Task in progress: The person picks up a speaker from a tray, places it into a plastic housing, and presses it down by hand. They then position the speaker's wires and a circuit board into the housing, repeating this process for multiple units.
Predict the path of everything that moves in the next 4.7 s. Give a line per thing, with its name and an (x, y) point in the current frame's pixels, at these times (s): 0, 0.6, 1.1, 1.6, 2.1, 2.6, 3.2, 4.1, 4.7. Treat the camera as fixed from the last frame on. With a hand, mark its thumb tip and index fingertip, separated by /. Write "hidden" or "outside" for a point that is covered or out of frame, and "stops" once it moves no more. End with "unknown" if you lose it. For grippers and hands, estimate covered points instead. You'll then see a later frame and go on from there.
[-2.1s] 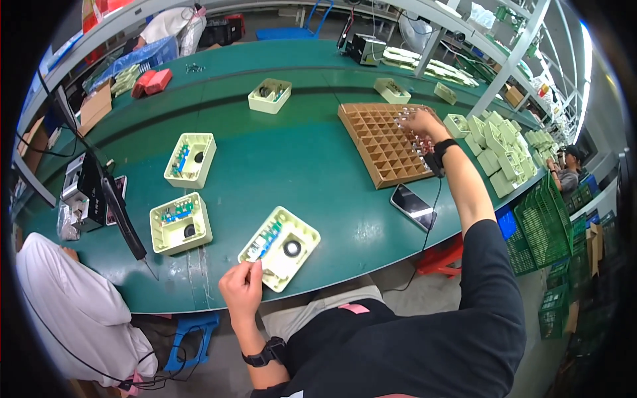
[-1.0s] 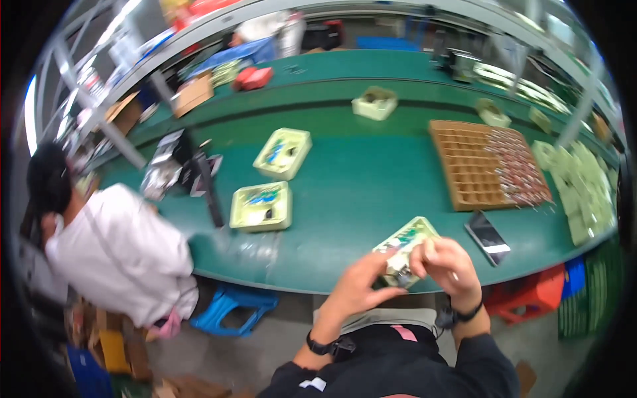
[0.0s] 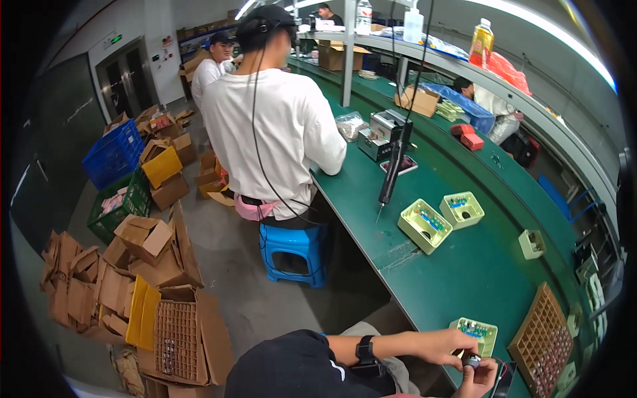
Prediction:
small round speaker with wires: (472, 361) (476, 361) (484, 341) (477, 345) (474, 342) (481, 337) stops
left hand: (458, 368)/(470, 356) (454, 336)/(459, 334) (465, 321)/(482, 310) (442, 341)/(460, 315) (441, 343)/(462, 317) (435, 340)/(440, 331) (443, 337)/(443, 336) (447, 348)/(446, 346) (435, 352)/(454, 339)
right hand: (467, 365)/(481, 359) (473, 365)/(481, 367) (479, 345)/(489, 346) (473, 352)/(482, 350) (471, 351)/(476, 349) (463, 345)/(465, 334) (464, 362)/(469, 360) (458, 370)/(462, 371) (484, 354)/(491, 346)

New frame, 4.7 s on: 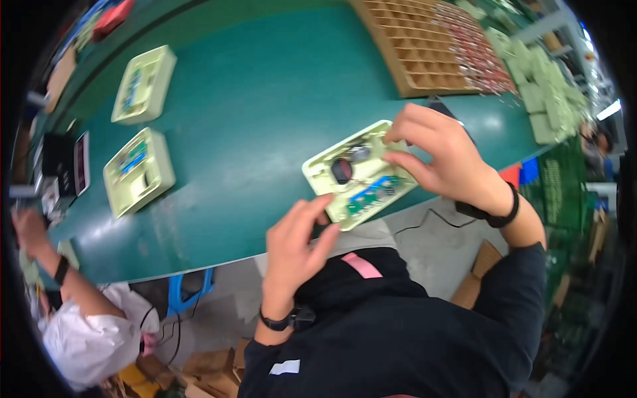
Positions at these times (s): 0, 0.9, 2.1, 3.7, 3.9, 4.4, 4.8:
pale green plastic housing with circuit board: (360, 175) (369, 173) hidden (262, 2) outside stops
pale green plastic housing with circuit board: (138, 172) (138, 172) (138, 172) (148, 185) (185, 169) (213, 153) (205, 155)
right hand: (394, 163)/(393, 147) (396, 161)/(396, 153) (389, 193)/(380, 183) (319, 30)/(325, 18) (372, 16)/(384, 14) (441, 44)/(453, 49) (453, 24)/(457, 32)

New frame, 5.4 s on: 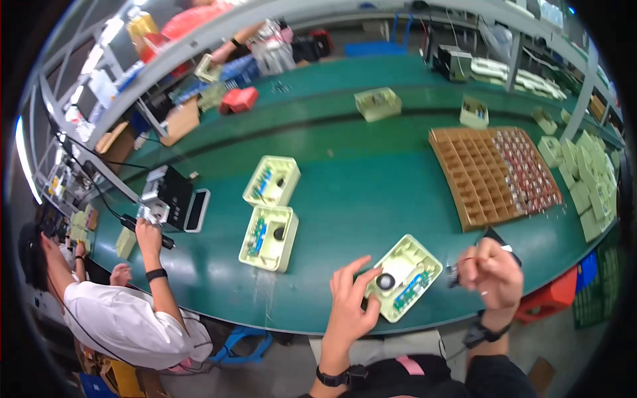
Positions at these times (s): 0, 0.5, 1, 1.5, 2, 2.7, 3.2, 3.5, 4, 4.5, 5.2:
pale green plastic housing with circuit board: (403, 278) (415, 270) (415, 270) (415, 270) (414, 277) (415, 293) stops
small round speaker with wires: (455, 275) (412, 306) (397, 300) (417, 292) (422, 277) stops
left hand: (368, 297)/(377, 272) (414, 322)/(412, 296) (393, 311)/(379, 312) (407, 315)/(403, 315) (406, 308)/(388, 267) (406, 326)/(400, 266) (405, 325)/(402, 268) (403, 325)/(402, 269) (405, 327)/(395, 269) (383, 313)/(372, 310) (397, 324)/(385, 314)
right hand: (493, 256)/(486, 264) (462, 310)/(452, 315) (394, 320)/(408, 300) (413, 305)/(426, 284) (425, 285)/(431, 274) (429, 281)/(430, 276) (425, 283)/(427, 278) (425, 283)/(427, 277) (424, 284)/(426, 280) (388, 311)/(391, 303) (408, 315)/(404, 310)

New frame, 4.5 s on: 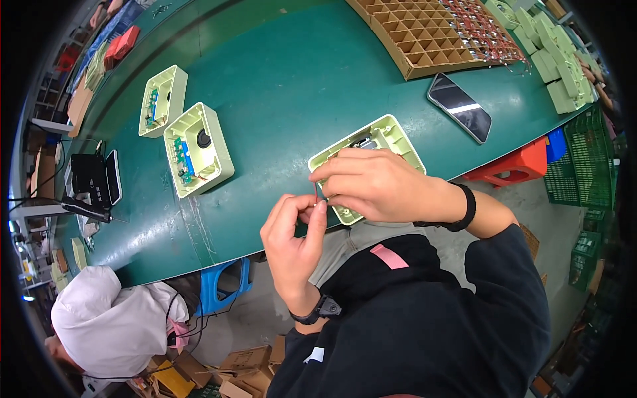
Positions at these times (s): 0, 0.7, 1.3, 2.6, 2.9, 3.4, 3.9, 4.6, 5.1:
pale green plastic housing with circuit board: (365, 167) (360, 167) (359, 167) (385, 166) (376, 169) (344, 168) (335, 189) (271, 111) outside
left hand: (331, 206)/(315, 206) (352, 215)/(333, 206) (343, 201)/(333, 200) (317, 191)/(294, 166) (320, 193)/(299, 169) (316, 194)/(299, 171) (348, 189)/(334, 166) (339, 188)/(324, 167) (229, 184)/(209, 178)
right hand: (336, 202)/(334, 191) (362, 201)/(355, 196) (386, 188)/(389, 181) (395, 163)/(393, 151) (399, 185)/(398, 177) (399, 186)/(396, 180) (411, 177)/(411, 176) (363, 123)/(349, 97) (435, 4)/(449, 8)

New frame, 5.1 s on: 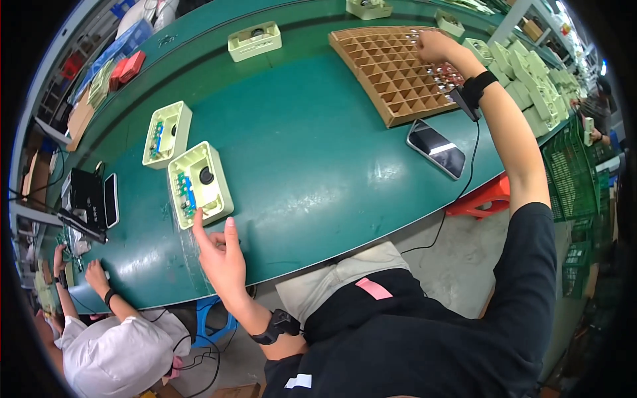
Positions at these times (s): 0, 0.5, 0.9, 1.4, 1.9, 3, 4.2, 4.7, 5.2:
pale green plastic housing with circuit board: (200, 185) (305, 198) (324, 208) (331, 196) (328, 192) (330, 194) (353, 231) stops
small round speaker with wires: hidden hidden (439, 56) (435, 56) (361, 189) (435, 145) (347, 208) stops
left hand: (226, 221)/(206, 215) (295, 234)/(276, 235) (310, 235)/(291, 238) (308, 217)/(294, 201) (371, 220)/(349, 196) (382, 236)/(358, 219) (355, 232)/(338, 197) (360, 236)/(339, 196) (346, 232)/(338, 198)
right hand: (412, 51)/(425, 53) (422, 66)/(432, 64) (428, 54)/(432, 57) (448, 38)/(451, 46) (425, 160)/(434, 167) (435, 157)/(426, 134) (359, 213)/(358, 206) (363, 211)/(355, 207) (362, 258)/(342, 263)

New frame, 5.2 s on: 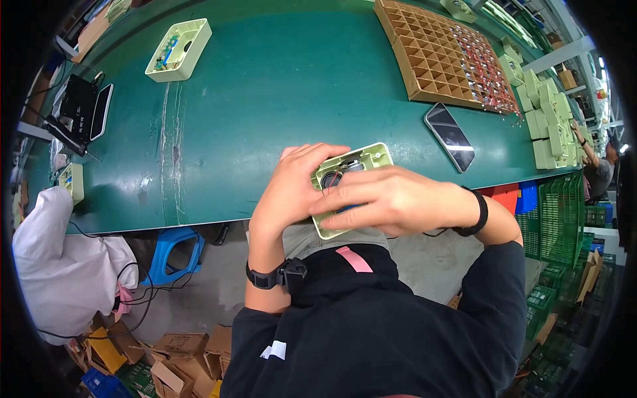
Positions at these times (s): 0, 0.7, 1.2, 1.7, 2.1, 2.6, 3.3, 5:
pale green plastic housing with circuit board: (351, 190) (353, 192) (354, 192) (352, 192) (355, 191) (356, 191) (352, 191) (330, 185)
left hand: (343, 189)/(345, 152) (345, 182)/(342, 155) (346, 179)/(343, 155) (341, 176)/(341, 154) (325, 163)/(329, 160) (318, 160)/(327, 161) (323, 161)/(327, 164) (293, 163)/(303, 157)
right hand: (356, 219)/(336, 218) (365, 212)/(366, 204) (366, 216)/(369, 208) (365, 208)/(360, 206) (390, 181)/(391, 173) (389, 188)/(384, 177) (383, 202)/(382, 196) (351, 211)/(350, 204)

